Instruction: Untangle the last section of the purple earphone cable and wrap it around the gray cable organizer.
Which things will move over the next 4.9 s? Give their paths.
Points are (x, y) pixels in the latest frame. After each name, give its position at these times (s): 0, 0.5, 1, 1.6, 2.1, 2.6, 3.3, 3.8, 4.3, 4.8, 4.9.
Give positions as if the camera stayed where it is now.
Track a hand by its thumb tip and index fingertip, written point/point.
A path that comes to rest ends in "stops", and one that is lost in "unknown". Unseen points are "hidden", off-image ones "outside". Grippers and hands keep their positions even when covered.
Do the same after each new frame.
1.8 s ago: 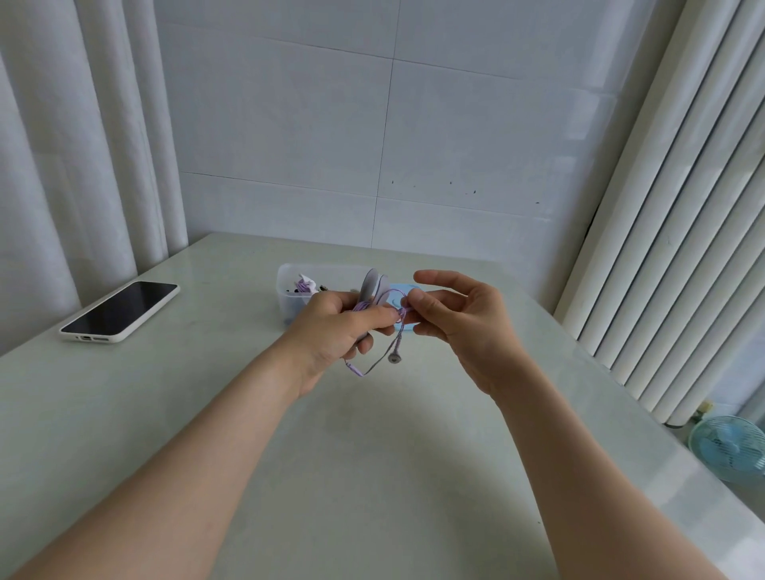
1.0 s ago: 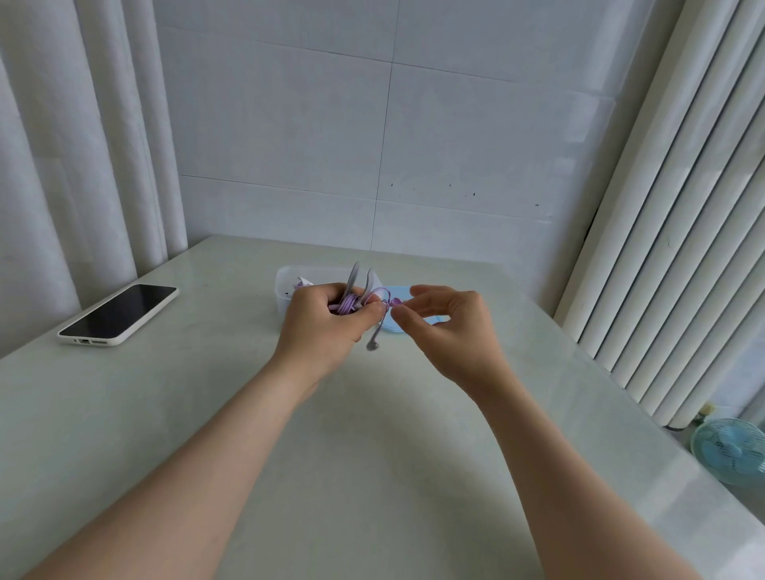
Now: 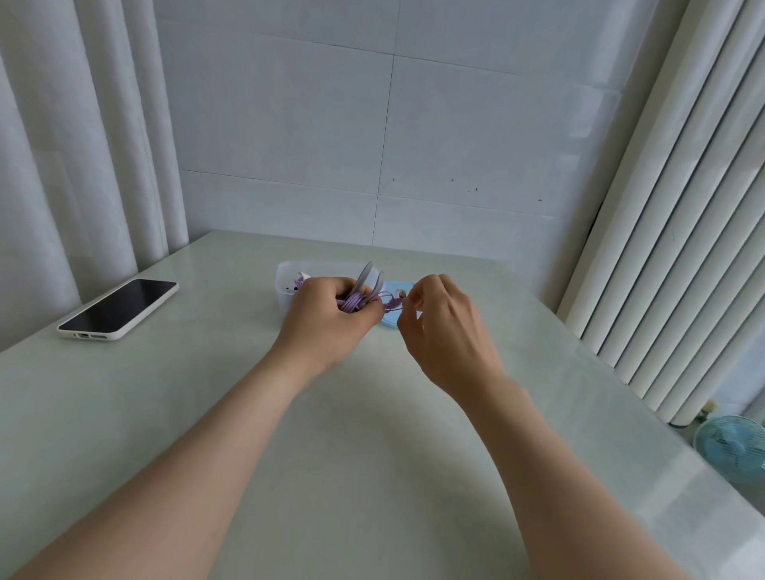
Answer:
gray cable organizer: (361, 294) (359, 291) (351, 284) (348, 285) (352, 287) (342, 293) (344, 294) (338, 307) (343, 308) (334, 305) (336, 302)
purple earphones: (377, 304) (378, 310) (377, 308) (375, 301) (380, 303) (380, 294) (376, 298) (367, 298) (361, 314) (372, 307) (379, 314)
left hand: (382, 299)/(370, 319) (377, 305)/(370, 326) (378, 293)/(377, 311) (379, 288)/(380, 304) (381, 301)/(382, 311) (377, 289)/(385, 295) (381, 289)/(377, 302) (367, 285)/(369, 307) (375, 287)/(368, 305) (369, 283)/(365, 301) (375, 284)/(366, 299)
right hand: (407, 301)/(414, 308) (411, 312)/(402, 323) (405, 313)/(388, 317) (408, 317)/(403, 326) (404, 314)/(388, 316) (393, 304)/(386, 290) (396, 293)/(389, 313) (413, 302)/(398, 315) (372, 328)/(382, 320) (392, 302)/(389, 314) (392, 300)/(390, 310)

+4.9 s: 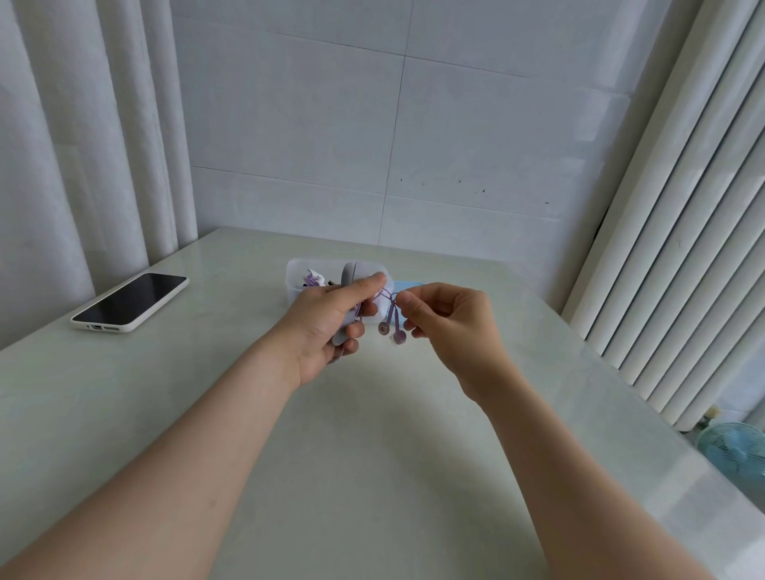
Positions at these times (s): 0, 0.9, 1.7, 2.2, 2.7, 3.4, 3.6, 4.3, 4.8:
gray cable organizer: (348, 299) (362, 296) (376, 295) (369, 285) (361, 286) (358, 275) (350, 271) (371, 286) (374, 289)
purple earphones: (390, 311) (394, 309) (397, 308) (377, 297) (384, 308) (398, 302) (393, 289) (394, 310) (388, 310)
left hand: (386, 281)/(377, 296) (395, 293)/(387, 313) (401, 314)/(392, 320) (407, 300)/(390, 310) (392, 300)/(377, 311) (397, 282)/(379, 290) (387, 275)/(368, 293) (400, 300)/(392, 321) (398, 299)/(382, 327)
right hand: (404, 298)/(400, 307) (409, 292)/(398, 309) (419, 297)/(423, 305) (413, 292)/(405, 294) (398, 317)/(390, 310) (415, 285)/(409, 300) (417, 286)/(411, 302) (413, 295)/(400, 315) (410, 313)/(401, 318)

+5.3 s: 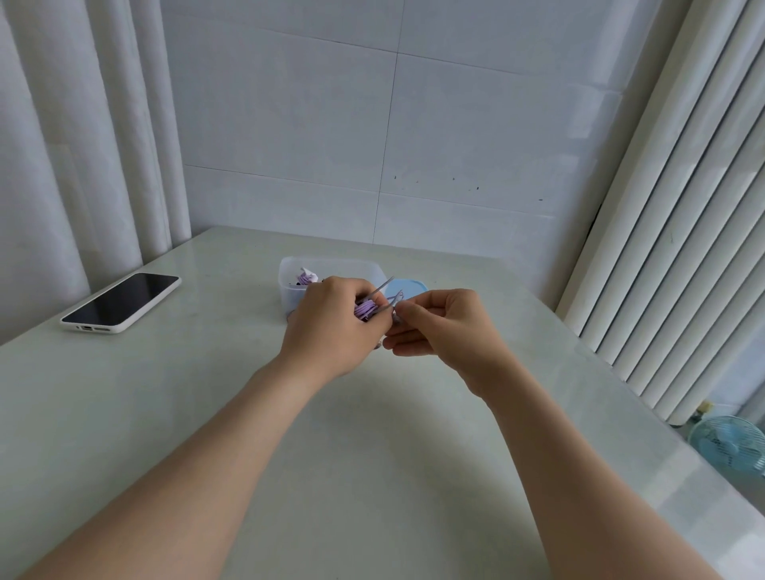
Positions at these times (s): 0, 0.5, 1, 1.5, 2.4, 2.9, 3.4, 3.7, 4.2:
gray cable organizer: (371, 304) (367, 291) (367, 290) (357, 289) (356, 290) (337, 294) (336, 293) (343, 290) (355, 287)
left hand: (388, 301)/(374, 324) (389, 297)/(367, 321) (398, 298)/(389, 318) (392, 298)/(390, 306) (390, 295)/(381, 306) (378, 286)/(375, 292) (372, 283)/(373, 296) (378, 295)/(366, 306) (383, 304)/(378, 308)
right hand: (405, 311)/(397, 324) (405, 301)/(389, 320) (407, 299)/(398, 327) (403, 297)/(400, 331) (395, 303)/(384, 294) (418, 329)/(416, 339) (390, 322)/(384, 315) (401, 319)/(390, 311) (402, 311)/(397, 309)

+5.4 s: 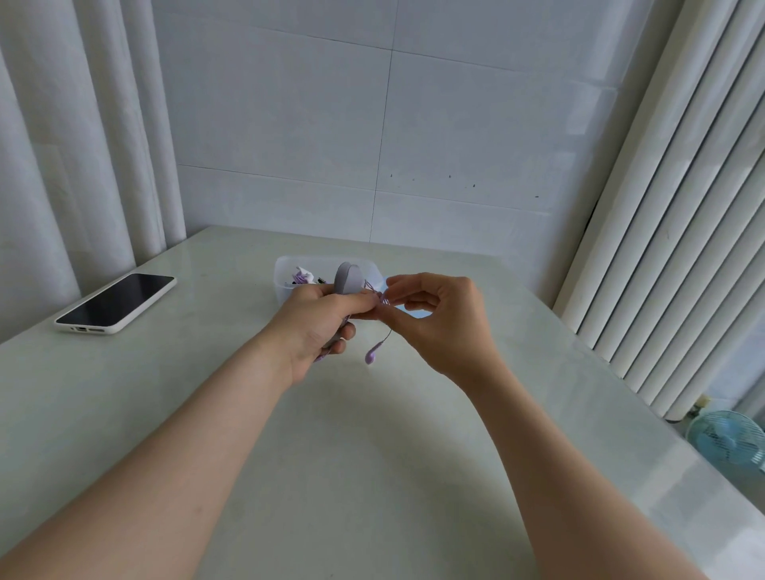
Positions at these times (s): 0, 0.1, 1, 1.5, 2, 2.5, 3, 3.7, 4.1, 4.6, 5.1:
gray cable organizer: (345, 291) (347, 291) (354, 285) (346, 286) (353, 286) (344, 287) (328, 290) (341, 282) (328, 267) (370, 302) (394, 309)
purple earphones: (379, 304) (378, 303) (386, 306) (384, 308) (382, 311) (377, 313) (371, 292) (340, 283) (340, 274) (381, 303) (399, 307)
left hand: (378, 297)/(371, 302) (376, 297)/(371, 307) (387, 300)/(379, 309) (370, 296)/(371, 296) (381, 292)/(381, 299) (376, 278)/(379, 298) (356, 285)/(345, 311) (339, 266)/(368, 275) (322, 252)/(343, 255) (376, 302)/(380, 303) (389, 308)/(393, 301)
right hand: (379, 309)/(388, 297) (382, 310)/(386, 303) (406, 296)/(406, 307) (404, 297)/(412, 288) (399, 304)/(407, 294) (390, 307)/(383, 292) (453, 268)/(439, 271) (384, 335)/(368, 284) (370, 312)/(360, 301) (408, 283)/(401, 281) (422, 304)/(415, 316)

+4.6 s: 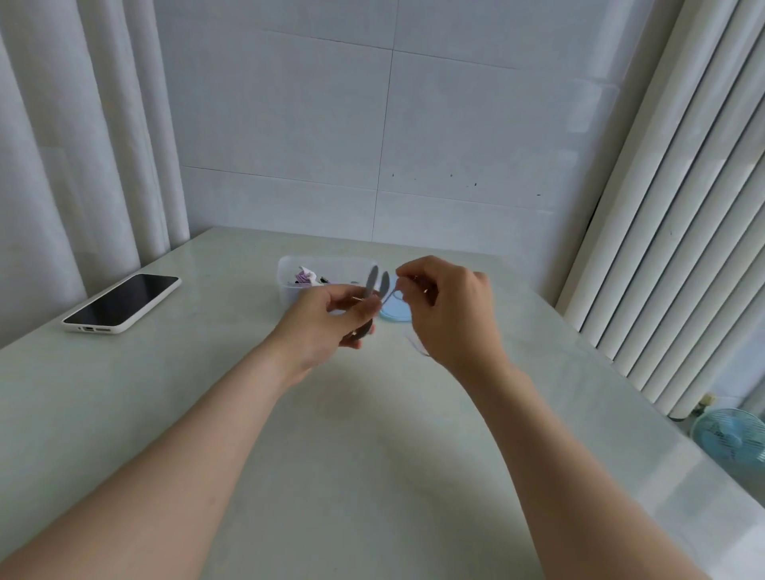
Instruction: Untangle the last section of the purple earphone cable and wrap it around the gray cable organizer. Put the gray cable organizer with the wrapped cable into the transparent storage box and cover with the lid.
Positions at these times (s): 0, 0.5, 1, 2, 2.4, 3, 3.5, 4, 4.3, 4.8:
gray cable organizer: (372, 300) (396, 307) (356, 296) (383, 296) (373, 317) (391, 306) (367, 305) (400, 336) (419, 337) (381, 295)
purple earphones: (382, 301) (401, 305) (362, 308) (385, 298) (378, 320) (393, 308) (369, 312) (407, 336) (419, 340) (377, 296)
left hand: (377, 300)/(382, 302) (391, 306)/(395, 299) (363, 278)/(352, 288) (375, 281)/(381, 292) (376, 298)/(374, 307) (387, 295)/(385, 290) (369, 295)/(365, 293) (405, 343)/(406, 333) (415, 343)/(425, 333) (370, 285)/(383, 288)
right hand: (409, 281)/(402, 280) (424, 302)/(417, 314) (387, 314)/(378, 334) (416, 311)/(409, 336) (396, 299)/(386, 322) (417, 315)/(408, 334) (391, 324)/(380, 343) (425, 303)/(436, 331) (425, 322)/(425, 345) (368, 307)/(369, 275)

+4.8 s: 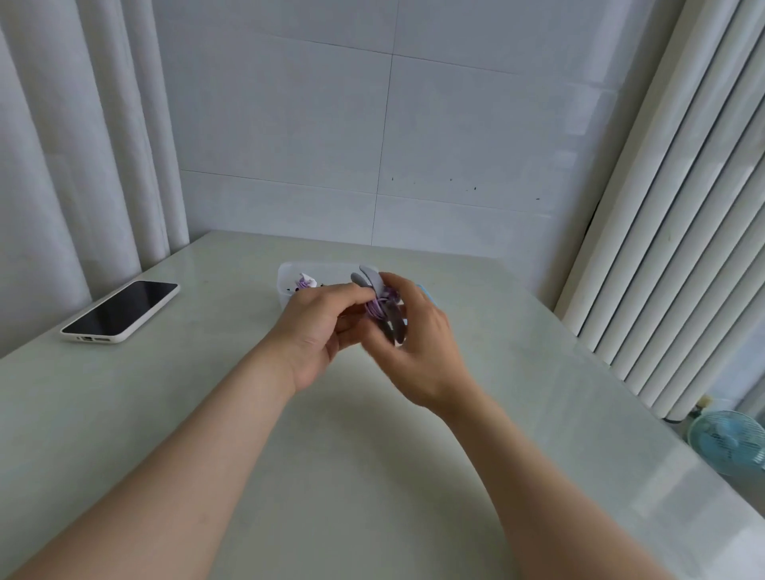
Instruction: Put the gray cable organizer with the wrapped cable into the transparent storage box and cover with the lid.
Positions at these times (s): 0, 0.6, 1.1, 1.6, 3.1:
gray cable organizer: (382, 305) (380, 299) (356, 289) (351, 302) hidden
purple earphones: (379, 306) (381, 300) (359, 288) (351, 300) hidden
transparent storage box: (327, 288) (329, 294) (321, 309) (326, 304) (328, 313)
blue box lid: (424, 297) (424, 297) (424, 297) hidden (336, 280)
left hand: (372, 295)/(385, 298) (298, 307)/(307, 304) (303, 305)/(306, 303) (313, 300)/(315, 320) (271, 281)/(274, 277)
right hand: (370, 317)/(370, 285) (364, 305)/(381, 295) (348, 276)/(365, 276) (380, 290)/(371, 280) (361, 312)/(350, 291)

